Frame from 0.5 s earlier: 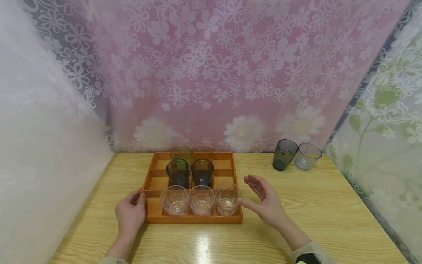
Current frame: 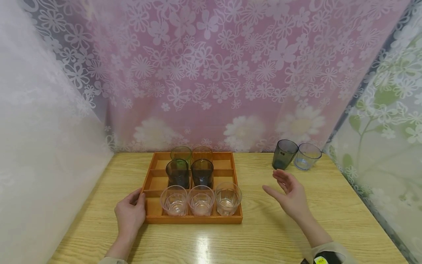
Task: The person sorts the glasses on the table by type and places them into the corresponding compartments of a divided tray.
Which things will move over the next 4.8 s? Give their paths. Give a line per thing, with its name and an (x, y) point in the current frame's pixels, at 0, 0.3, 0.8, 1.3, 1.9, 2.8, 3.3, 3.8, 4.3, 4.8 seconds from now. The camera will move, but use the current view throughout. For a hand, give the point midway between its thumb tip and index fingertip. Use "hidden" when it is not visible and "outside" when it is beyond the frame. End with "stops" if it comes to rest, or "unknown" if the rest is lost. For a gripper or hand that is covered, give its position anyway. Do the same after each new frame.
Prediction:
dark gray glass: (285, 155) (285, 155) (285, 155) (284, 154) (285, 154) (281, 155) (267, 155) (247, 156) (234, 161) (228, 163)
right hand: (274, 178) (287, 170) (292, 162) (287, 154) (288, 151) (281, 151) (266, 152) (247, 154) (233, 161) (228, 163)

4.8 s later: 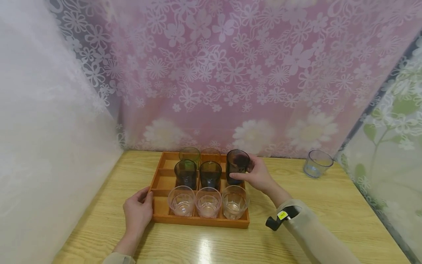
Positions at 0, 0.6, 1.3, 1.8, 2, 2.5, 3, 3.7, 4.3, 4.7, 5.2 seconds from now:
dark gray glass: (237, 166) (234, 171) (233, 174) stops
right hand: (236, 166) (234, 174) (233, 173) (234, 174) (235, 174) (245, 171) (263, 173) (299, 174) (331, 167) (331, 162) (322, 160)

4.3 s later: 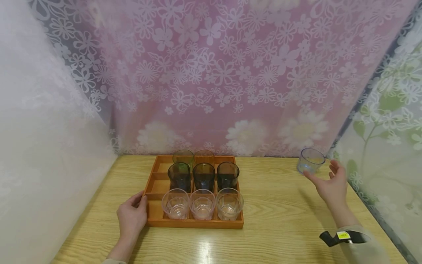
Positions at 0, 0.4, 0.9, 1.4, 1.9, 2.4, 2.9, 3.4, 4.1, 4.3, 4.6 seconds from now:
pale blue glass: (311, 161) (311, 161) (310, 161) (310, 161) (305, 157) (291, 153) (268, 148) (249, 148) (232, 149) (230, 150) (226, 151)
right hand: (323, 164) (322, 159) (314, 158) (311, 156) (306, 153) (292, 149) (269, 145) (250, 145) (234, 147) (232, 148) (230, 149)

